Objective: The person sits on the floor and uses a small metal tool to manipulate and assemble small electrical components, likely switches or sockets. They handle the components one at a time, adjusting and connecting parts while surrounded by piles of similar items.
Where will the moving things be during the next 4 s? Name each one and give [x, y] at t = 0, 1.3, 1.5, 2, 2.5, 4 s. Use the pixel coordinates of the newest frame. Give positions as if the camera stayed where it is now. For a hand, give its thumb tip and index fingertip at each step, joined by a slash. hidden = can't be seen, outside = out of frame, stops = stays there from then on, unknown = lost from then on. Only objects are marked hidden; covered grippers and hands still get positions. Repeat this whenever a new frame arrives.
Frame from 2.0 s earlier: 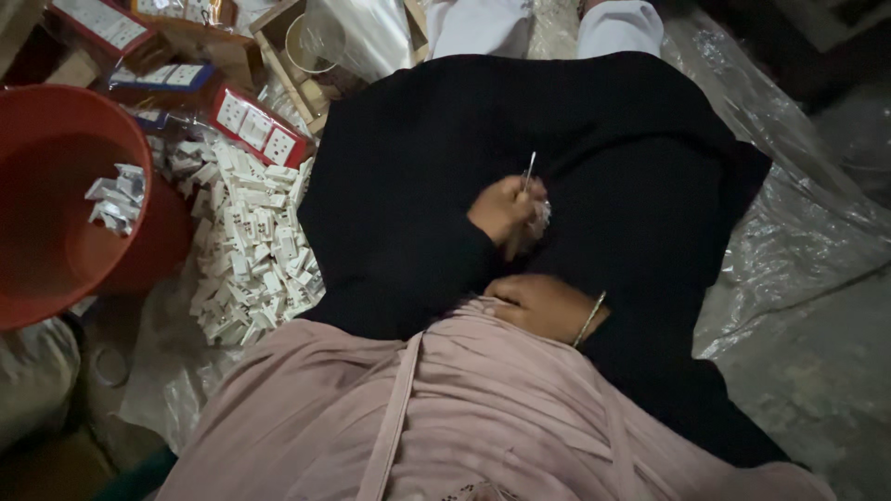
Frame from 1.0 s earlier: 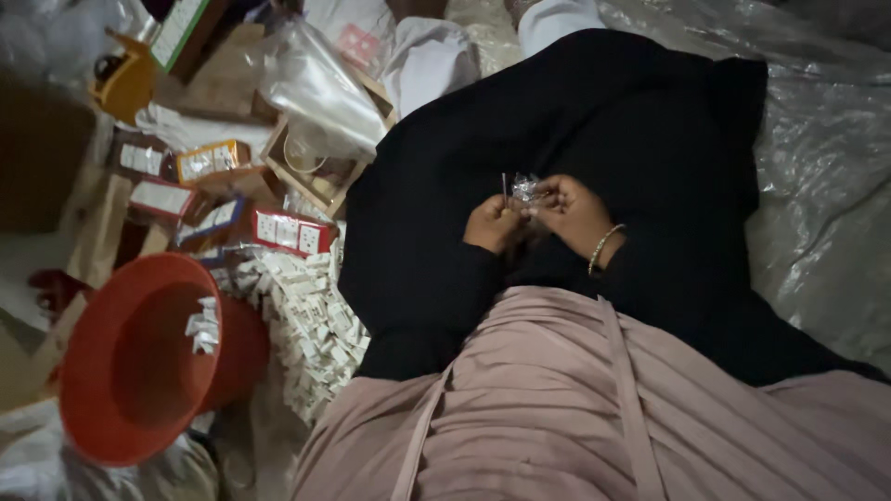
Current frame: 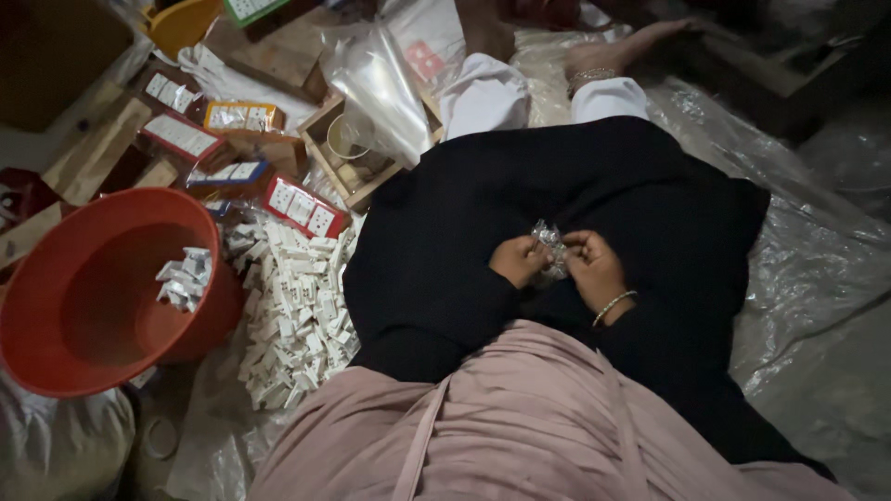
small metal screwdriver: [536, 244] [552, 250] [553, 251] hidden hidden [528, 225]
small clear plastic bag of metal parts: [550, 248] [535, 238] [538, 240] [537, 236] [540, 236] [543, 249]
left hand: [551, 257]/[546, 260] [550, 268]/[552, 261] [551, 270]/[550, 263] [545, 268]/[544, 260] [537, 255]/[534, 252] [532, 246]/[530, 240]
right hand: [561, 254]/[561, 240] [570, 232]/[565, 233] [565, 233]/[561, 234] [550, 252]/[551, 248] [550, 255]/[550, 259] [559, 245]/[556, 247]

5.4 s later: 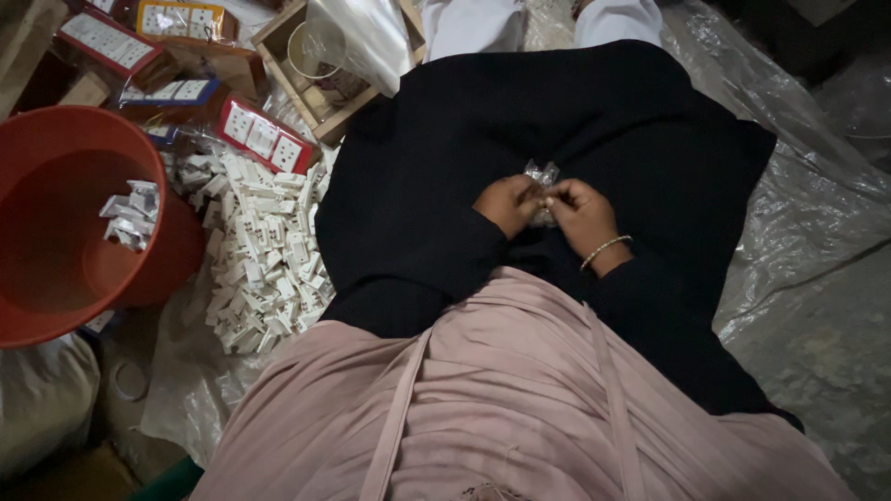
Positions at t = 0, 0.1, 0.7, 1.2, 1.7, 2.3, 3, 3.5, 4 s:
small metal screwdriver: [534, 171] [534, 171] [515, 162] [499, 159] [506, 163] [529, 170] [537, 172] [538, 171] [559, 189]
small clear plastic bag of metal parts: [542, 192] [540, 192] [537, 196] [529, 203] [528, 205] [538, 198] [543, 197] [543, 197] [542, 184]
left hand: [542, 200]/[538, 191] [538, 195]/[539, 186] [523, 188]/[525, 187] [514, 179]/[514, 179] [528, 187]/[527, 185] [540, 195]/[540, 190] [546, 189]/[544, 191] [544, 189]/[543, 187] [554, 206]/[552, 202]
right hand: [546, 200]/[545, 193] [544, 206]/[544, 191] [549, 214]/[549, 203] [543, 191]/[542, 177] [530, 183]/[534, 174] [554, 204]/[563, 172] [555, 193]/[553, 193] [555, 194]/[551, 193] [579, 171]/[574, 172]

